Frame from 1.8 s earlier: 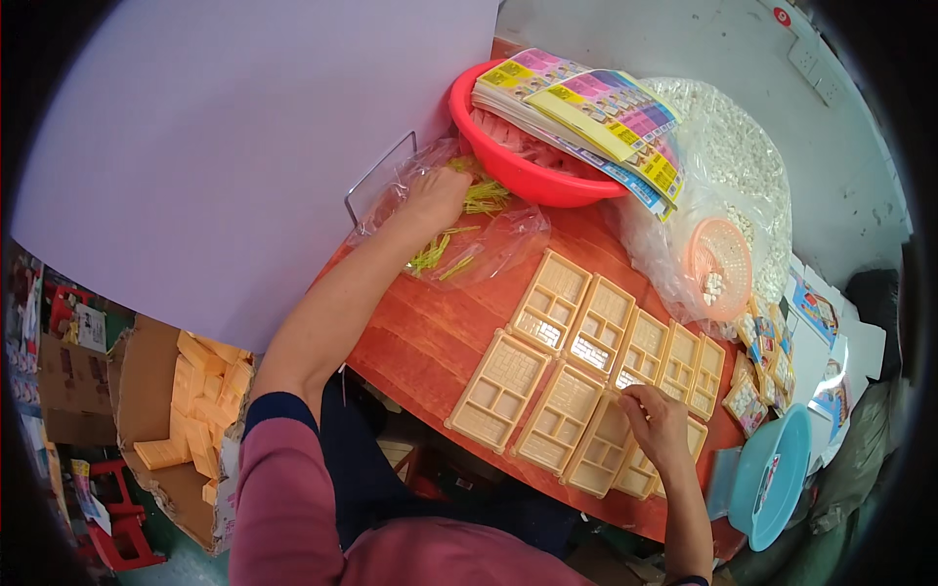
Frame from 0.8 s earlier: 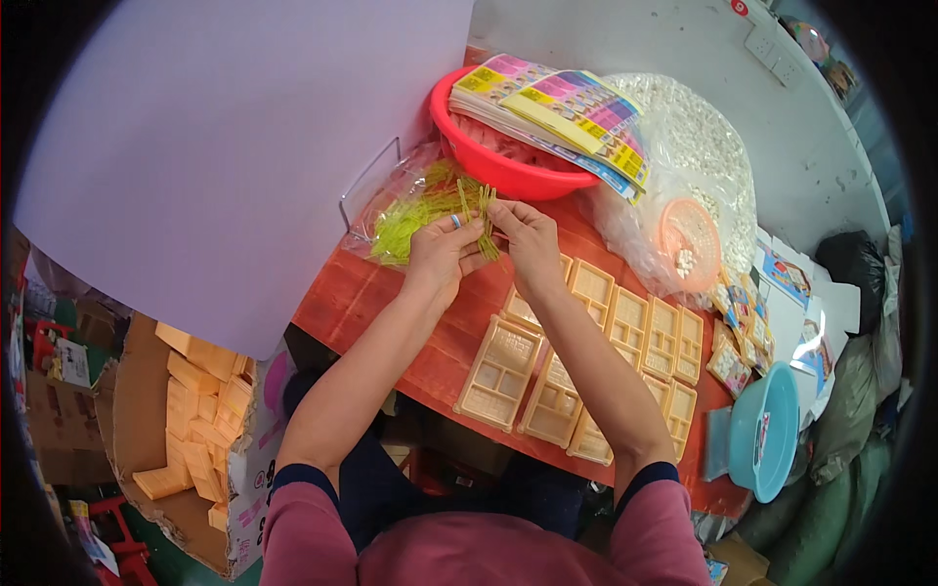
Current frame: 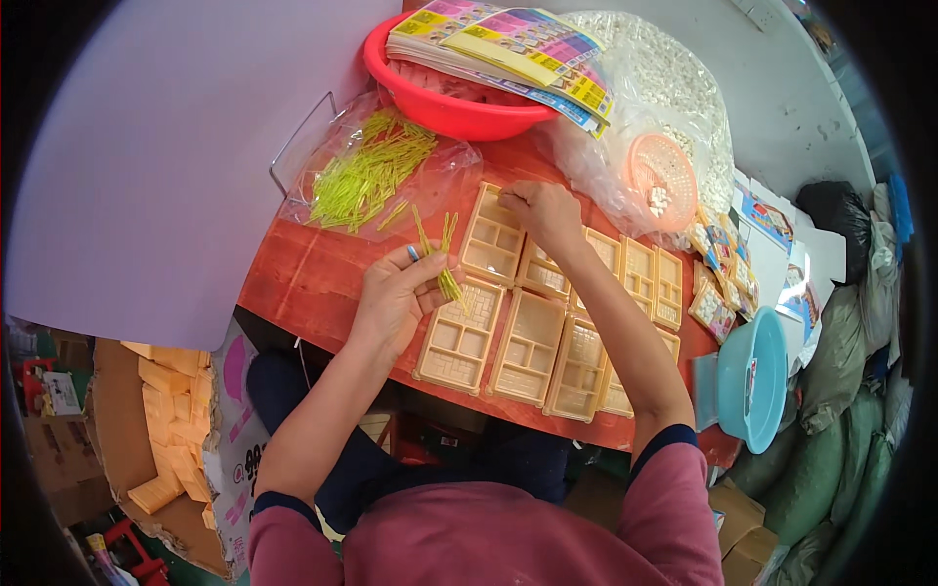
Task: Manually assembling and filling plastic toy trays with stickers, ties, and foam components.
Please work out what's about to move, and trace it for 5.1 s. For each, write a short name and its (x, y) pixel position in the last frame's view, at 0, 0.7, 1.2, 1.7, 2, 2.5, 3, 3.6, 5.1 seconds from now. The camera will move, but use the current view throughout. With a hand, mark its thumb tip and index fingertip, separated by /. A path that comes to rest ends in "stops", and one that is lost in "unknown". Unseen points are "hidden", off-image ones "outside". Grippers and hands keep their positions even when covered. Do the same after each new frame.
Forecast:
bunch of yellow-green ties: (443, 270) (422, 306) (423, 336) (474, 362) (532, 359) (564, 374) (563, 387) (604, 413) (598, 380)
left hand: (437, 253)/(439, 246) (415, 291)/(418, 281) (413, 320)/(417, 312) (469, 341)/(471, 328) (533, 342)/(535, 335) (568, 358)/(569, 350) (569, 371)/(571, 364) (613, 396)/(613, 391) (595, 358)/(593, 347)
right hand: (508, 199)/(510, 196) (509, 204)/(515, 198) (509, 250)/(512, 244) (555, 266)/(554, 255) (555, 323)/(543, 317) (609, 284)/(610, 279) (642, 295)/(643, 291) (633, 354)/(622, 357) (671, 364)/(673, 359)

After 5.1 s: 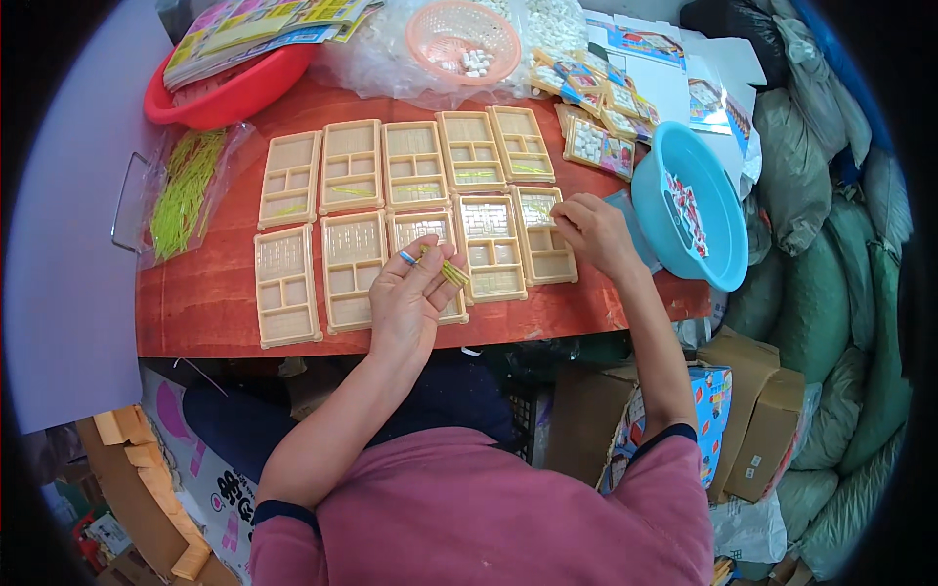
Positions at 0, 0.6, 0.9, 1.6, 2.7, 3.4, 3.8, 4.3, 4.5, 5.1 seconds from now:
bunch of yellow-green ties: (451, 272) (465, 278) (472, 288) (440, 308) hidden hidden hidden hidden hidden hidden
left hand: (431, 250)/(431, 240) (444, 256)/(450, 246) (450, 267)/(456, 257) (415, 281)/(427, 271) (257, 401)/(266, 383) (266, 460)/(278, 459) (260, 456)/(271, 455) (180, 285)/(179, 266) (199, 106)/(205, 95) (256, 102)/(256, 99)
right hand: (560, 220)/(560, 214) (532, 276)/(531, 267) (496, 280)/(495, 283) (454, 296)/(455, 294) (320, 273)/(324, 261) (207, 175)/(208, 173) (255, 285)/(254, 277) (257, 129)/(260, 121) (267, 74)/(273, 71) (254, 70)/(259, 71)

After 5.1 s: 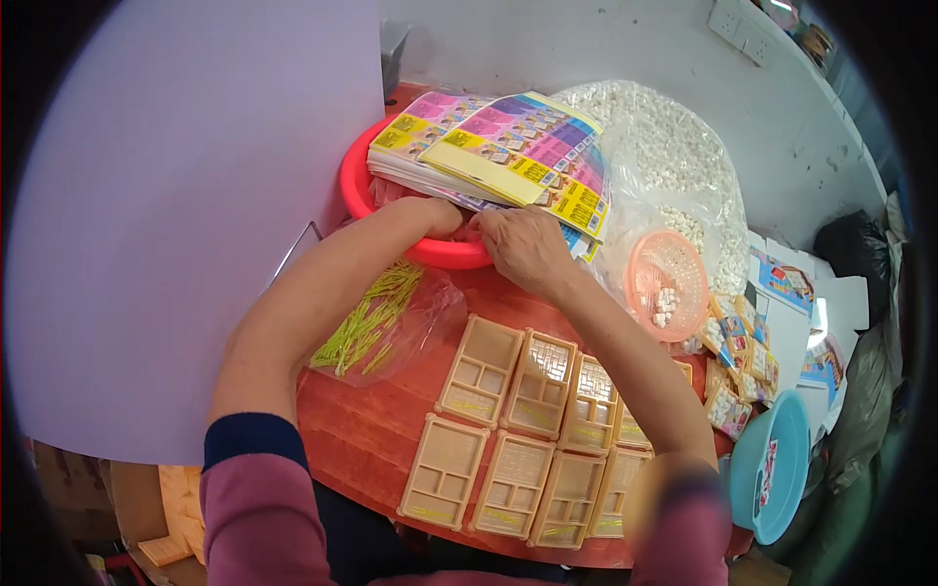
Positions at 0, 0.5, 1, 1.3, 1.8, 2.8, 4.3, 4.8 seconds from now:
bunch of pink packets: hidden (411, 171) (434, 228) (404, 326) (389, 418) (475, 446) (536, 481) (542, 477)
pink packet: hidden hidden (474, 214) (500, 312) (487, 383) hidden (477, 410) (477, 410)
pink packet: hidden hidden hidden hidden hidden (542, 399) (536, 418) (536, 418)
pink packet: hidden hidden hidden hidden hidden hidden (599, 410) (585, 432)
left hand: (450, 232)/(448, 224) (425, 174)/(421, 165) (446, 202)/(448, 208) (419, 306)/(425, 308) (388, 396)/(398, 393) (483, 429)/(491, 423) (556, 455)/(556, 466) (562, 458)/(562, 455)
right hand: (484, 229)/(487, 230) (496, 218)/(490, 216) (505, 209)/(505, 205) (516, 307)/(518, 311) (500, 380)/(502, 378) (555, 392)/(554, 391) (613, 406)/(607, 408) (601, 428)/(606, 429)

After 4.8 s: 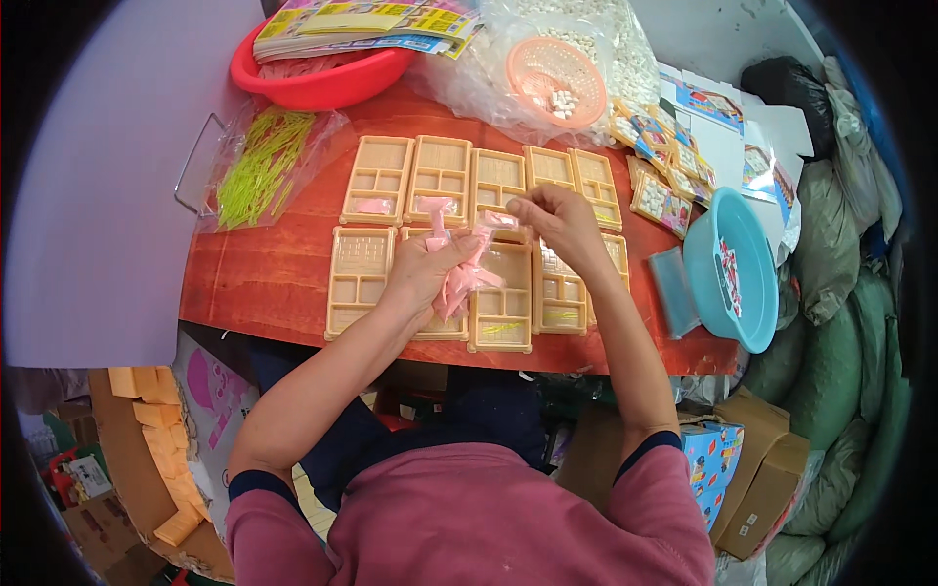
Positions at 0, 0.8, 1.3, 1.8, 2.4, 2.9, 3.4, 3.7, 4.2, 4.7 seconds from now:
bunch of pink packets: (462, 270) (484, 266) (519, 282) (514, 272) (523, 295) (514, 302) (524, 313) (494, 298) (492, 326) (470, 328)
pink packet: hidden hidden hidden hidden (614, 263) (601, 296) hidden hidden hidden (605, 301)
pink packet: hidden hidden hidden hidden hidden hidden (543, 320) (559, 301) hidden hidden
left hand: (474, 240)/(477, 245) (501, 237)/(503, 231) (539, 250)/(540, 252) (525, 232)/(528, 234) (540, 254)/(540, 255) (526, 258)/(530, 260) (537, 273)/(536, 269) (501, 259)/(501, 258) (499, 280)/(505, 277) (460, 281)/(479, 275)
right hand: (512, 210)/(521, 216) (572, 206)/(581, 206) (601, 214)/(599, 217) (608, 208)/(613, 206) (620, 258)/(618, 258) (613, 292)/(612, 288) (557, 312)/(553, 307) (572, 297)/(566, 292) (547, 302)/(545, 299) (508, 304)/(508, 298)

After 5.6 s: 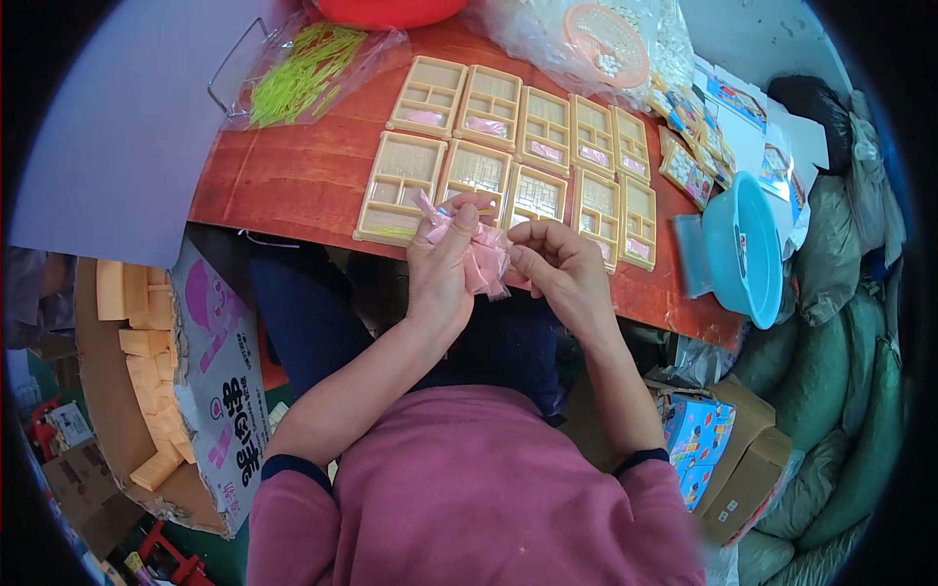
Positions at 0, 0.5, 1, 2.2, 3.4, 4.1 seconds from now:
bunch of pink packets: (478, 252) (378, 266) (393, 261) outside hidden hidden
pink packet: (501, 256) (478, 231) hidden (465, 235) stops
pink packet: hidden hidden (423, 284) (394, 223) stops
handful of strawberry-print sachets: hidden hidden hidden hidden (720, 236) (733, 199)
left hand: (465, 205)/(472, 199) (356, 221)/(366, 213) (362, 216)/(376, 208) outside (513, 28)/(516, 19) (698, 160)/(704, 179)
right hand: (512, 245)/(512, 242) (479, 212)/(470, 201) (432, 271)/(433, 261) (492, 221)/(493, 211) (688, 224)/(690, 209) (726, 185)/(719, 184)

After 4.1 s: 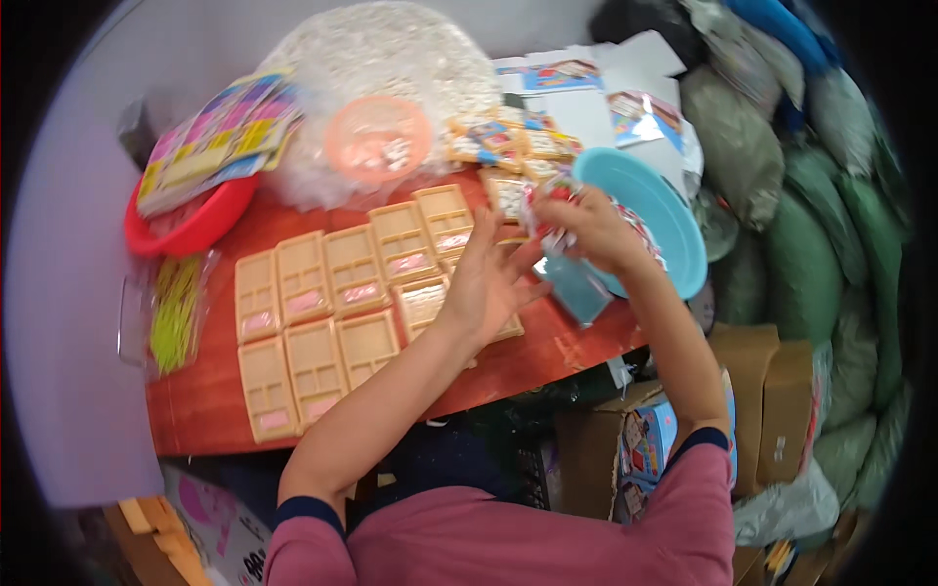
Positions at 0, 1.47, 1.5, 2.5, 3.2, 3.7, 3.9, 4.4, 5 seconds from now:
handful of strawberry-print sachets: (553, 214) (188, 367) (185, 369) (212, 355) (220, 358) (234, 350) (244, 345) (248, 349) (285, 339)
strawberry-print sachet: hidden hidden hidden (264, 262) (273, 314) hidden hidden hidden (244, 328)
strawberry-print sachet: hidden hidden hidden (229, 372) (236, 374) (248, 369) (262, 374) (312, 302) hidden
strawberry-print sachet: hidden hidden hidden hidden hidden hidden hidden (260, 337) (312, 301)
left hand: (474, 216)/(509, 218) (167, 372)/(170, 349) (166, 374)/(170, 350) (188, 350)/(196, 333) (193, 356)/(202, 338) (202, 346)/(217, 325) (213, 341)/(229, 321) (221, 344)/(235, 324) (258, 328)/(274, 312)
right hand: (534, 207)/(530, 209) (166, 309)/(170, 301) (170, 314)/(173, 307) (262, 252)/(266, 251) (271, 305)/(280, 295) (251, 367)/(260, 348) (267, 366)/(269, 355) (317, 291)/(324, 291) (319, 291)/(323, 289)

